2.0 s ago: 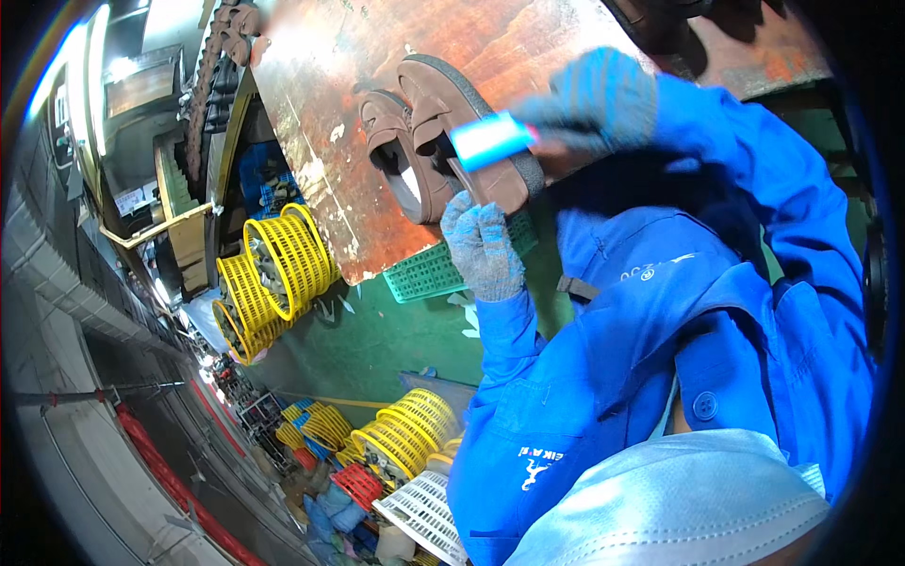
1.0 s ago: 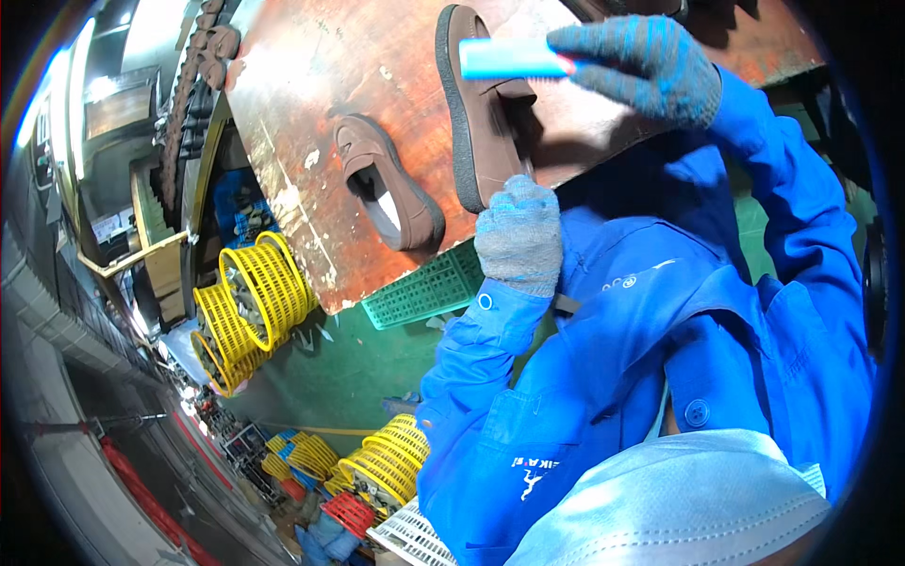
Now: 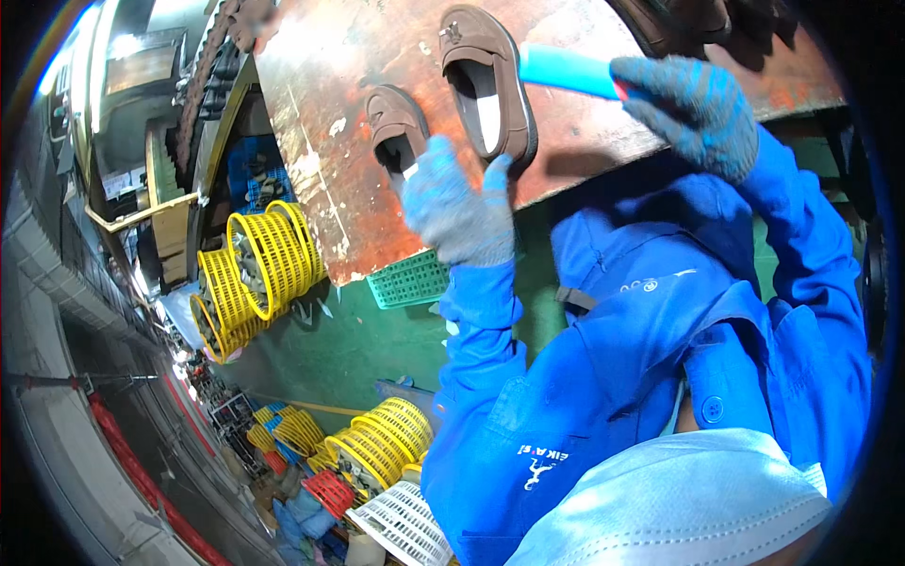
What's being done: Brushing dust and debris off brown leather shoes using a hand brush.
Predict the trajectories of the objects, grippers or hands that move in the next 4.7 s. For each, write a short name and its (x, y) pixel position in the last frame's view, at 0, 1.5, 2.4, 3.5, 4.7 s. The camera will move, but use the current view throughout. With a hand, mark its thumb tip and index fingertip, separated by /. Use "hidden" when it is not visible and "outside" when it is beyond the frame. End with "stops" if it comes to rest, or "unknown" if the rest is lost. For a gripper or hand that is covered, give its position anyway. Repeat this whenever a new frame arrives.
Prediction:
blue hand brush: (570, 72) (541, 79) (551, 102) (551, 96) (586, 21)
brown loafer: (399, 137) (410, 104) hidden hidden hidden
left hand: (498, 170)/(452, 142) (440, 150)/(422, 152) unknown
right hand: (641, 108)/(620, 70) (585, 101)/(574, 73) (591, 123)/(591, 115) (588, 121)/(586, 105) (600, 47)/(597, 25)

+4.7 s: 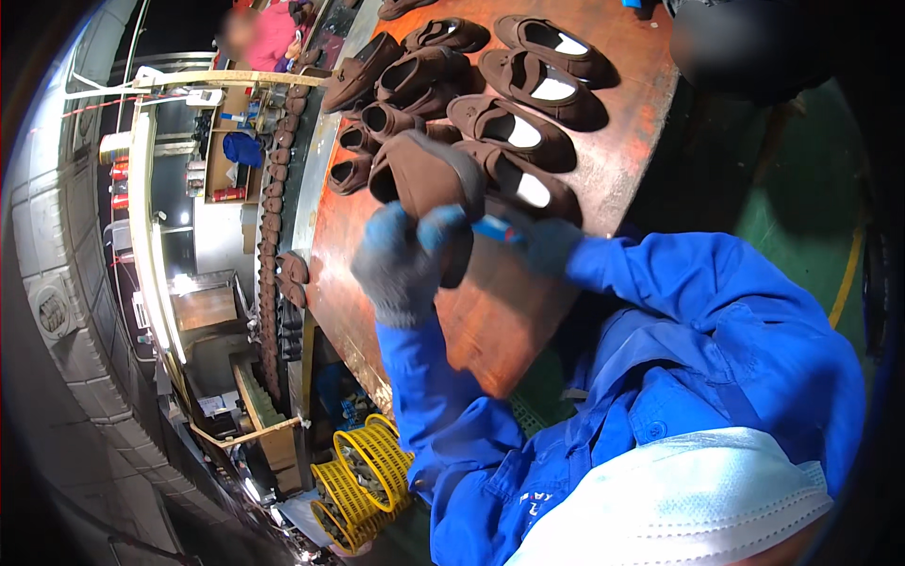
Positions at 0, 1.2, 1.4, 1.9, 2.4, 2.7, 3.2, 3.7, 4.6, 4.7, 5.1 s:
blue hand brush: (495, 229) (487, 266) (487, 307) (475, 254) (496, 297) (467, 231) (469, 227) (474, 195) (475, 279) (445, 264) (525, 299)
brown tassel loafer: (427, 177) (501, 290) (502, 284) (509, 297) (520, 306) (511, 311) (496, 305) (490, 323) (523, 338) (555, 339) (518, 344)
left hand: (463, 211)/(425, 221) (546, 332)/(490, 336) (567, 327)/(512, 333) (570, 337)/(517, 357) (572, 356)/(523, 372) (559, 365)/(508, 380) (524, 355)/(496, 351) (469, 328)/(476, 305) (549, 357)/(537, 342) (556, 360)/(550, 346) (509, 361)/(505, 335)
right hand: (512, 245)/(505, 222) (532, 277)/(506, 251) (541, 320)/(509, 297) (518, 246)/(491, 238) (538, 295)/(511, 282) (501, 227)/(482, 216) (497, 232)/(483, 208) (507, 218)/(495, 199) (515, 287)/(503, 269) (498, 274)/(484, 252) (565, 318)/(545, 297)

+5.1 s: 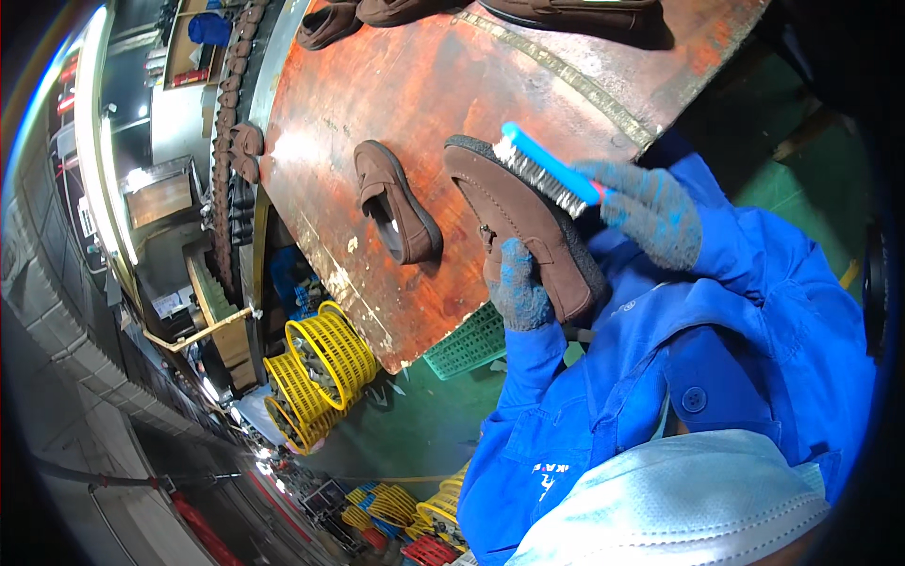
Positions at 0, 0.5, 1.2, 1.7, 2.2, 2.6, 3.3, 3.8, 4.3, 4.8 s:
blue hand brush: (547, 168) (571, 111) (537, 121) (582, 115) (475, 224) (591, 141) (560, 155) (476, 190) (333, 162) (521, 122)
brown tassel loafer: (523, 226) (522, 179) (509, 193) (529, 195) (521, 223) (547, 189) (502, 237) (416, 272) (416, 236) (440, 176)
left hand: (508, 247)/(503, 214) (557, 223)/(545, 200) (569, 195)/(564, 181) (608, 186)/(600, 162) (615, 175)/(603, 148) (592, 173)/(583, 149) (438, 259)/(441, 226) (439, 234)/(419, 202) (456, 205)/(418, 179) (504, 166)/(478, 129)
right hand: (599, 204)/(572, 172) (618, 139)/(589, 112) (595, 117)/(566, 86) (637, 113)/(591, 78) (526, 219)/(494, 195) (668, 143)/(618, 100) (616, 167)/(584, 122) (539, 201)/(496, 156) (433, 166)/(398, 141) (583, 146)/(541, 105)

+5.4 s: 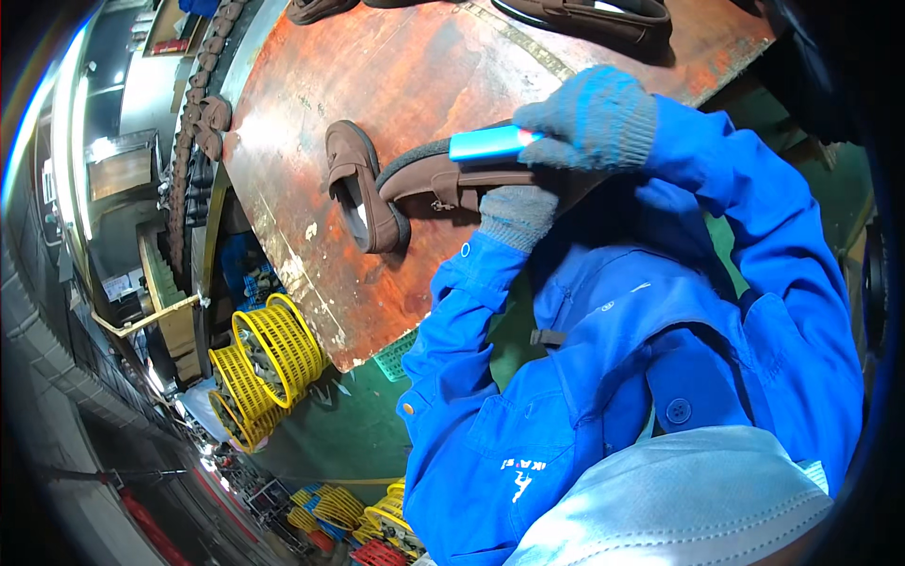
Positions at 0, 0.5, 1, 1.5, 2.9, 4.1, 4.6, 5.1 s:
blue hand brush: (489, 144) (620, 137) (512, 164) (573, 183) (473, 150) (480, 183) (447, 74) (472, 62)
brown tassel loafer: (460, 180) (471, 156) (461, 154) (379, 80) (376, 67) stops
brown tassel loafer: (363, 187) (363, 187) (363, 187) (363, 187) (461, 183) (492, 168) (490, 182) (497, 174)
left hand: (558, 187)/(555, 153) (541, 190)/(538, 168) (523, 184)/(528, 159) (405, 76)/(403, 83) (545, 167)/(538, 141) (552, 240)/(495, 246) (543, 252)/(483, 253) (508, 265)/(467, 234)
right hand: (540, 154)/(531, 122) (654, 160)/(641, 120) (573, 190)/(549, 167) (624, 216)/(612, 178) (520, 158)/(501, 124) (539, 192)/(502, 159) (499, 76)/(478, 56) (505, 76)/(499, 47)

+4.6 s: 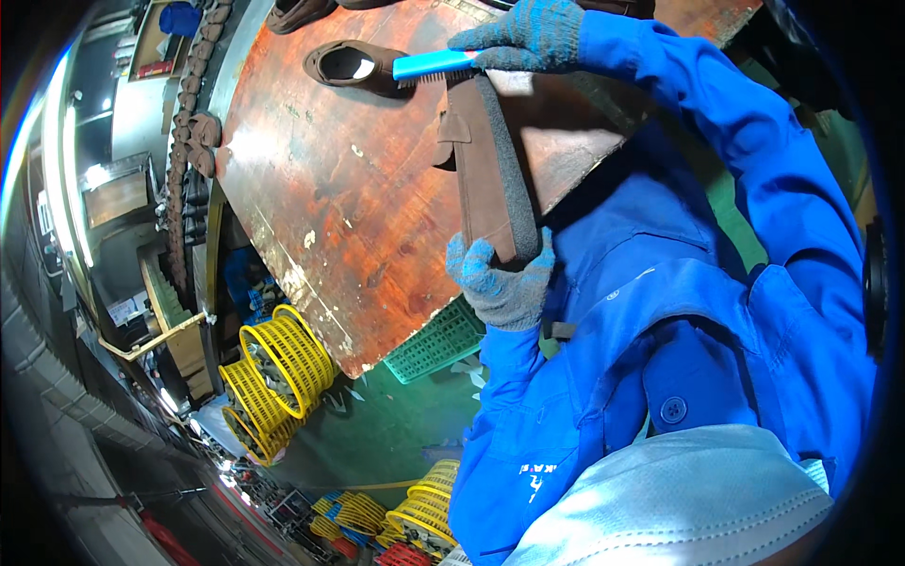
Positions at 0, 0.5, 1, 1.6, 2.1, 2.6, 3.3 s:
blue hand brush: (433, 67) (458, 53) (461, 37) (510, 142) (504, 130) (506, 40) (548, 81)
brown tassel loafer: (485, 170) (489, 163) (472, 164) (481, 179) (482, 178) (515, 196) (483, 162)
left hand: (546, 239)/(485, 245) (512, 255)/(467, 227) (462, 166)/(451, 146) (463, 190)/(455, 159) (490, 187)/(476, 161) (471, 209)/(469, 172) (529, 200)/(510, 171)
right hand: (486, 63)/(463, 46) (492, 64)/(483, 36) (493, 65)/(481, 29) (551, 182)/(521, 157) (550, 165)/(523, 138) (557, 99)/(527, 66) (595, 108)/(566, 85)

